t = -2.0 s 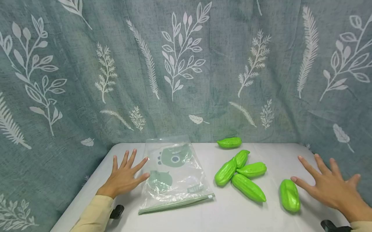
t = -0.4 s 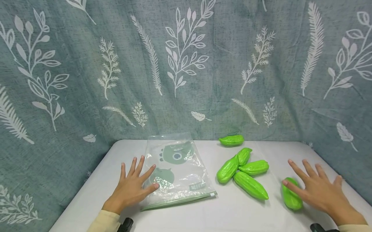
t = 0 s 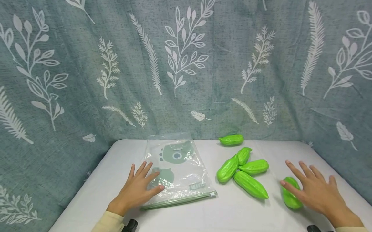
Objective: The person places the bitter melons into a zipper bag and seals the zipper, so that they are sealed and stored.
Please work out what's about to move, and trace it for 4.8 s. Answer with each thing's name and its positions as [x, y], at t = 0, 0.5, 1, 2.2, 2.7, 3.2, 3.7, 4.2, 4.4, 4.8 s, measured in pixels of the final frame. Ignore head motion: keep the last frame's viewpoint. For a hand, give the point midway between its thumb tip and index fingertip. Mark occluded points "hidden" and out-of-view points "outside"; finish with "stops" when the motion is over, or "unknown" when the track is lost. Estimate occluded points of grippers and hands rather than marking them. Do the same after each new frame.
left hand: [167, 176] [173, 177] [175, 182] [176, 198] [178, 196] [180, 193] [183, 190] [183, 188] [183, 187] [184, 192]
right hand: [285, 169] [276, 169] [265, 170] [249, 177] [242, 180] [232, 184] [216, 190] [207, 196] [203, 197] [201, 197]

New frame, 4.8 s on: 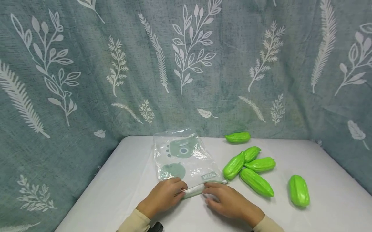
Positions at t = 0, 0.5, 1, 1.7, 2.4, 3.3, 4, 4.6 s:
left hand: [190, 188] [182, 190] [180, 184] [181, 178] [178, 179] [184, 181] [182, 180] [185, 180]
right hand: [207, 193] [209, 191] [211, 190] [210, 190] [211, 189] [210, 185] [212, 187] [230, 182]

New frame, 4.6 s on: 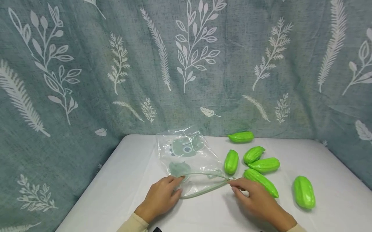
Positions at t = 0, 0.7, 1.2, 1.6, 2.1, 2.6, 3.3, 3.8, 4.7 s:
green bitter melon: [304, 192] [304, 192] [304, 192] [304, 192] [304, 192] [309, 194] [310, 192] [305, 186] [298, 180]
right hand: [234, 184] [263, 174] [279, 170] [290, 170] [305, 173] [305, 176] [307, 182] [305, 178] [298, 170]

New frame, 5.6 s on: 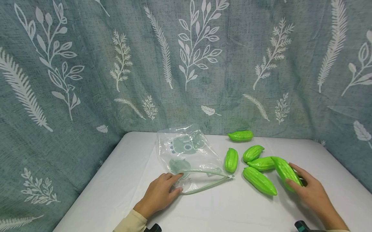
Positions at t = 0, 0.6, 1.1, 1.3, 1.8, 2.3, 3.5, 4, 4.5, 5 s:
green bitter melon: [287, 173] [283, 171] [281, 170] [280, 169] [277, 168] [272, 167] [256, 168] [252, 170] [246, 173] [233, 180]
right hand: [289, 167] [284, 166] [282, 165] [282, 165] [280, 165] [275, 165] [261, 166] [257, 169] [251, 172] [241, 179]

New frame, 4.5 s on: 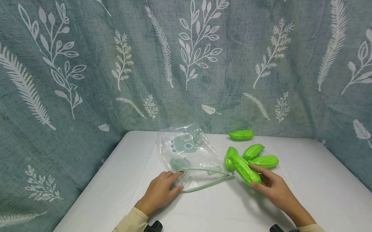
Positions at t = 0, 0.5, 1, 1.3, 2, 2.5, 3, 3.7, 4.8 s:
green bitter melon: [246, 171] [233, 178] [227, 183] [223, 184] [214, 182] [211, 182] [207, 180] [207, 180] [204, 178]
right hand: [251, 170] [241, 177] [236, 182] [232, 183] [221, 180] [217, 179] [215, 178] [218, 179] [215, 190]

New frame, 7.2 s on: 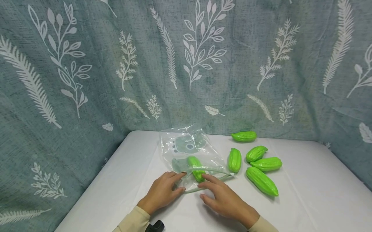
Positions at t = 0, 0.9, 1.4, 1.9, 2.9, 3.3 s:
right hand: [203, 189] [202, 189] [201, 190] [207, 187] [243, 173] [256, 168]

